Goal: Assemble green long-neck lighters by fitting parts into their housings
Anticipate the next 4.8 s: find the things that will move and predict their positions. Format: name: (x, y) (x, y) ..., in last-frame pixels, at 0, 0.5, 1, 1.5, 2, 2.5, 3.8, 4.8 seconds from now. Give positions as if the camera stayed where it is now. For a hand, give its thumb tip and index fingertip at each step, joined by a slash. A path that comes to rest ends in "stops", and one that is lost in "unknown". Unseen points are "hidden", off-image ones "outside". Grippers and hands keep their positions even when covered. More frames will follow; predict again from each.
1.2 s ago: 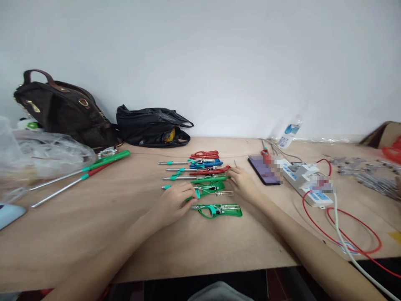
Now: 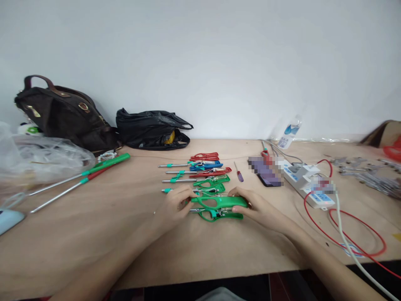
green long-neck lighter: (204, 213) (203, 212) (203, 212) (203, 212) (204, 213) (205, 211) (203, 199) (202, 207)
green housing cover half: (221, 201) (222, 210) (218, 211) (217, 212) (219, 215) (218, 213) hidden hidden
left hand: (193, 198)/(198, 203) (194, 209)/(201, 209) (192, 213)/(199, 211) (194, 211)/(196, 214) (192, 211)/(195, 215) (195, 206)/(198, 211) (176, 200)/(177, 191) (199, 209)/(190, 212)
right hand: (232, 207)/(229, 200) (235, 214)/(231, 206) (230, 216)/(226, 207) (229, 217)/(225, 207) (230, 213)/(229, 214) (218, 212)/(217, 215) (215, 204)/(215, 204) (218, 206)/(212, 209)

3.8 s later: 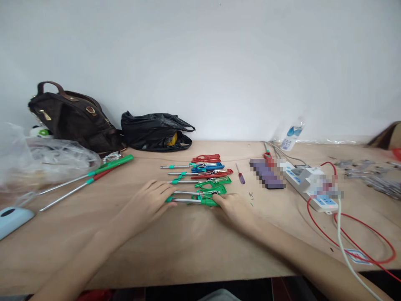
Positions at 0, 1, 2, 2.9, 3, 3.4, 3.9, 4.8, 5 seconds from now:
green long-neck lighter: (204, 201) (203, 208) (204, 212) (207, 212) (207, 213) (190, 210) (190, 220) (186, 214) (186, 215)
left hand: (177, 201)/(178, 192) (200, 210)/(191, 213) (197, 211)/(194, 220) (200, 214)/(197, 222) (200, 214)/(198, 222) (182, 210)/(179, 218) (214, 216)/(218, 219) (210, 213)/(209, 217) (210, 213)/(209, 216)
right hand: (216, 206)/(217, 205) (219, 208)/(213, 211) (217, 209)/(213, 212) (214, 210)/(215, 212) (215, 209)/(215, 212) (216, 213)/(219, 210) (222, 213)/(219, 210) (224, 199)/(225, 205) (219, 201)/(222, 206)

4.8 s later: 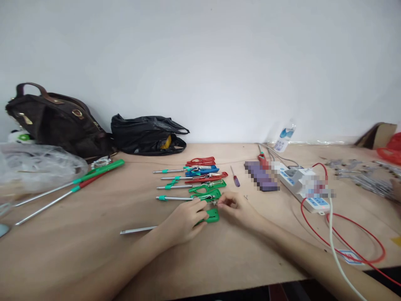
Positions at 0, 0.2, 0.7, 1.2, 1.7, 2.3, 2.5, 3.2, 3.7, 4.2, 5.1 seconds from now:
small purple-handled screwdriver: (236, 178) (236, 178) (236, 178) (236, 178) (234, 176) (236, 165) (224, 183) (220, 188) (218, 189) (214, 193) (215, 195)
right hand: (218, 205)/(219, 210) (214, 207)/(217, 212) (214, 210)/(216, 214) (216, 212)/(218, 218) (236, 180)/(242, 181) (239, 160)/(239, 160) (226, 181)/(224, 179) (221, 187)/(218, 184) (217, 191)/(214, 184) (209, 188)/(214, 191) (214, 185)/(217, 189)

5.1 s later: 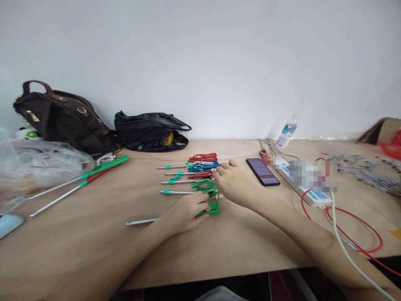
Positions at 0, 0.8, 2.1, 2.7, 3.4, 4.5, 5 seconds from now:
left hand: (207, 213)/(207, 216) (207, 212)/(206, 215) (217, 211)/(222, 207) stops
right hand: (217, 179)/(220, 183) (211, 182)/(216, 181) (220, 186)/(223, 188) (221, 186)/(221, 189) (225, 187)/(221, 190) (223, 186)/(223, 186) (224, 190)/(221, 195)

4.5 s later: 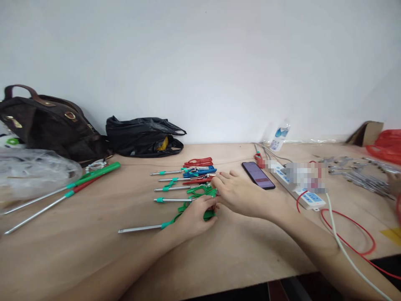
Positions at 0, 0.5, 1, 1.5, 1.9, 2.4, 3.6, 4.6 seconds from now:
small purple-handled screwdriver: hidden hidden hidden (235, 160) (228, 172) (228, 174) (222, 173) (222, 173)
metal lighter neck with wired mechanism: (184, 200) (184, 200) (184, 200) (184, 200) (184, 200) (184, 201) (184, 189) (179, 196)
left hand: (213, 218)/(218, 215) (212, 218)/(219, 214) (215, 218)/(218, 214) (216, 220)/(218, 214) (217, 224)/(221, 219) (214, 211)/(218, 211) (171, 190)/(174, 194) (192, 207)/(194, 207)
right hand: (219, 193)/(218, 193) (219, 197)/(217, 203) (211, 199)/(216, 200) (240, 154)/(243, 163) (230, 172)/(234, 174) (231, 172)/(233, 173) (207, 186)/(207, 189) (218, 204)/(217, 206)

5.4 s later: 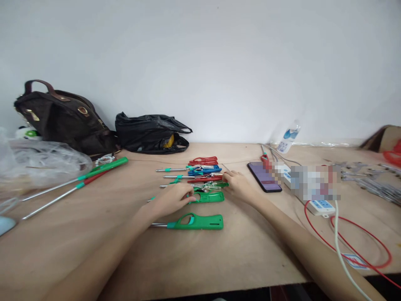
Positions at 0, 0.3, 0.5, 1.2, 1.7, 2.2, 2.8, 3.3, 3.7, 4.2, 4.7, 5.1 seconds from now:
green housing cover half: (211, 186) (211, 186) (211, 185) (210, 194) (207, 202) (208, 204) stops
left hand: (196, 197)/(190, 201) (197, 199)/(194, 203) (197, 197)/(192, 203) (189, 192)/(188, 194) (193, 198)/(196, 201) (195, 228)/(194, 223) (181, 186)/(181, 189) (184, 192)/(187, 188) (181, 190)/(184, 191) (178, 190)/(183, 192) (184, 180)/(189, 181) (188, 177)/(194, 177)
right hand: (225, 187)/(224, 184) (226, 184)/(225, 188) (226, 180)/(227, 184) (228, 182)/(231, 185) (227, 204)/(230, 205) (222, 209)/(224, 205) (234, 191)/(229, 192) (232, 198)/(225, 193) (222, 190)/(215, 190) (227, 189)/(220, 190) (222, 199)/(221, 191) (215, 185)/(211, 179)

